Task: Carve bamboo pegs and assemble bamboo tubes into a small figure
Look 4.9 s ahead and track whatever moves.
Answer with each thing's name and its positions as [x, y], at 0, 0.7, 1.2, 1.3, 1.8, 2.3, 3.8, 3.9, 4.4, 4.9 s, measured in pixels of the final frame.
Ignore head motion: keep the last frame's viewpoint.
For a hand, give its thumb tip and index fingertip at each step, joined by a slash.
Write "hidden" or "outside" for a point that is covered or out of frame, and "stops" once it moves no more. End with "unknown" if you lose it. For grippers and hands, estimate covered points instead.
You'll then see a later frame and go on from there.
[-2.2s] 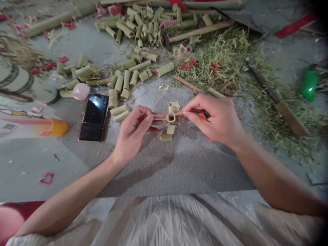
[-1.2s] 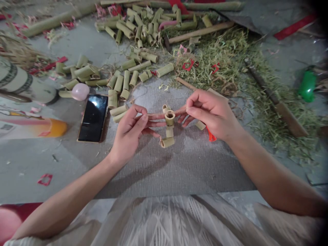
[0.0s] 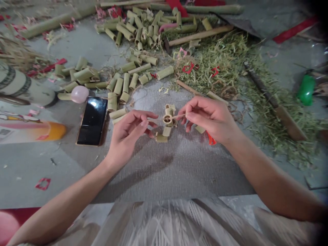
left hand: [149, 120]/[149, 125] [150, 121]/[149, 126] [148, 119]/[146, 123] [147, 118]/[145, 123] [149, 119]/[145, 123] [147, 118]/[144, 122] [155, 128]/[152, 125] [156, 129]/[152, 125] [157, 131]/[153, 129] [132, 119]/[133, 114]
right hand: [184, 114]/[188, 119] [185, 117]/[193, 121] [184, 115]/[191, 120] [183, 116]/[190, 120] [182, 115]/[190, 120] [183, 114]/[189, 119] [177, 125]/[179, 118] [177, 124]/[179, 117] [174, 125]/[182, 121] [174, 124]/[183, 122]

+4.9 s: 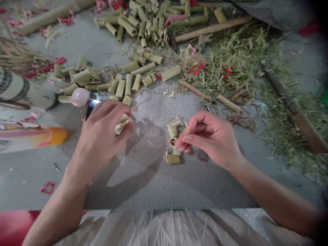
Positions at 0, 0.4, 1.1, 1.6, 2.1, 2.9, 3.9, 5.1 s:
bamboo tube figure strung on twine: [174, 141] [174, 143] [177, 141] [178, 141] [178, 141] [180, 142] [183, 141] [179, 143]
pair of short bamboo tubes: [122, 124] [128, 126] [150, 139] [151, 141] [155, 144] [156, 147] [159, 149] [173, 148]
left hand: [135, 125]/[136, 121] [132, 130]/[132, 127] [148, 151]/[143, 137] [148, 154]/[141, 141] [155, 156]/[148, 146] [156, 147]/[154, 125] [162, 147]/[152, 141] [176, 153]/[170, 153]
right hand: [181, 137]/[191, 134] [182, 136]/[193, 136] [186, 131]/[197, 133] [186, 131]/[197, 134] [185, 132]/[196, 134] [186, 133]/[198, 136] [190, 129]/[201, 132] [177, 145]/[175, 143]

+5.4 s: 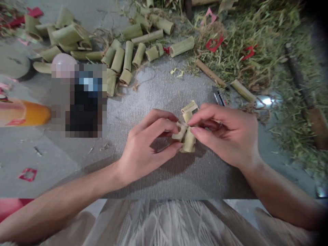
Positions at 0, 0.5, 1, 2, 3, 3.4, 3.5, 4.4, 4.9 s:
bamboo tube figure strung on twine: [190, 126] [192, 125] [193, 125] [185, 125] [183, 124] [185, 126] [186, 126] [182, 135] [185, 138]
pair of short bamboo tubes: [184, 137] [185, 135] [185, 132] [174, 126] [171, 119] [174, 128] [175, 128] [170, 139] [172, 139]
left hand: [178, 142]/[178, 137] [175, 143]/[180, 142] [176, 142]/[179, 148] [165, 122]/[158, 125] [163, 115]/[157, 119] [176, 131]/[168, 133] [176, 132]/[172, 135] [173, 128]/[174, 131] [172, 135]/[173, 120]
right hand: [189, 128]/[190, 130] [188, 129]/[188, 128] [191, 126]/[191, 127] [197, 125]/[193, 118] [187, 132]/[190, 127] [189, 126]/[194, 128] [188, 124]/[194, 126] [171, 133]/[175, 131] [182, 130]/[180, 138]

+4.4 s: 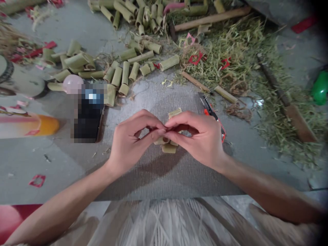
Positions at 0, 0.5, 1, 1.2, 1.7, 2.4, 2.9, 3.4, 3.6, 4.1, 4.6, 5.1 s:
bamboo tube figure strung on twine: [172, 135] [175, 137] [175, 137] [172, 136] [172, 136] [173, 137] [173, 137] [174, 136] [174, 134] [172, 132] [168, 136] [164, 137]
pair of short bamboo tubes: [162, 139] [165, 139] [163, 140] [162, 142] [162, 144] [163, 147] [162, 144] [163, 140] [159, 137] [157, 127] [156, 136] [149, 134]
left hand: [164, 130]/[165, 132] [165, 136]/[164, 123] [161, 133]/[160, 123] [162, 134]/[160, 123] [164, 131]/[162, 125] [167, 135]/[164, 128] [165, 133]/[162, 127] [155, 132]/[155, 124] [150, 131]/[152, 125] [151, 120]/[151, 118] [149, 119]/[149, 111] [139, 111]/[139, 108]
right hand: [163, 134]/[165, 131] [172, 130]/[169, 137] [172, 130]/[173, 135] [174, 128]/[169, 136] [172, 132]/[169, 137] [170, 135]/[166, 142] [173, 129]/[169, 135] [175, 126]/[174, 133] [176, 124]/[177, 131] [179, 123]/[180, 129] [175, 127]/[175, 134] [174, 129]/[174, 137]

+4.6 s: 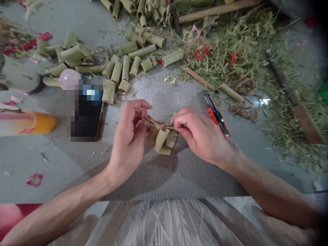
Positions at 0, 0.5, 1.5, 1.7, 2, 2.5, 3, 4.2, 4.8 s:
bamboo tube figure strung on twine: [170, 136] [166, 136] [163, 131] [163, 132] [166, 134] [167, 139] [167, 143] [168, 148] [168, 152]
pair of short bamboo tubes: [158, 136] [150, 133] [141, 121] [142, 124] [145, 125] [149, 125] [151, 134] [148, 137] [150, 144]
left hand: [151, 118]/[150, 109] [140, 109]/[140, 105] [151, 131]/[151, 109] [150, 134]/[153, 112] [150, 134]/[155, 115] [151, 130]/[158, 118] [154, 135]/[159, 130] [150, 141]/[160, 135] [149, 145]/[152, 145]
right hand: [178, 126]/[178, 134] [177, 128]/[176, 137] [164, 132]/[165, 132] [167, 130]/[164, 131] [166, 132]/[165, 131] [166, 125]/[166, 130] [166, 129]/[167, 135] [166, 134]/[165, 140] [164, 138]/[167, 145]

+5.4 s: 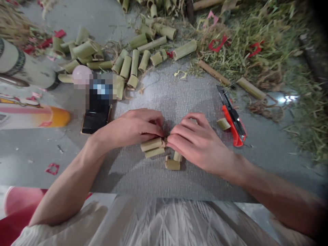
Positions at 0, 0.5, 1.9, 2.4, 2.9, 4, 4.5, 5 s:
bamboo tube figure strung on twine: [176, 152] [177, 152] [180, 154] [181, 153] [181, 153] [179, 151] [180, 151] [179, 145]
pair of short bamboo tubes: [153, 148] [154, 148] [158, 143] [160, 143] [160, 144] [163, 140] [161, 140] [164, 134]
left hand: [159, 132]/[161, 141] [163, 133]/[162, 138] [159, 130]/[158, 138] [155, 136]/[160, 137] [162, 136]/[159, 141] [158, 135]/[146, 143] [155, 134]/[147, 143] [160, 132]/[158, 140]
right hand: [172, 138]/[174, 146] [173, 138]/[175, 144] [176, 145]/[180, 151] [177, 140]/[181, 146] [178, 139]/[180, 144] [181, 139]/[182, 148] [180, 140]/[183, 150] [186, 134]/[182, 141]

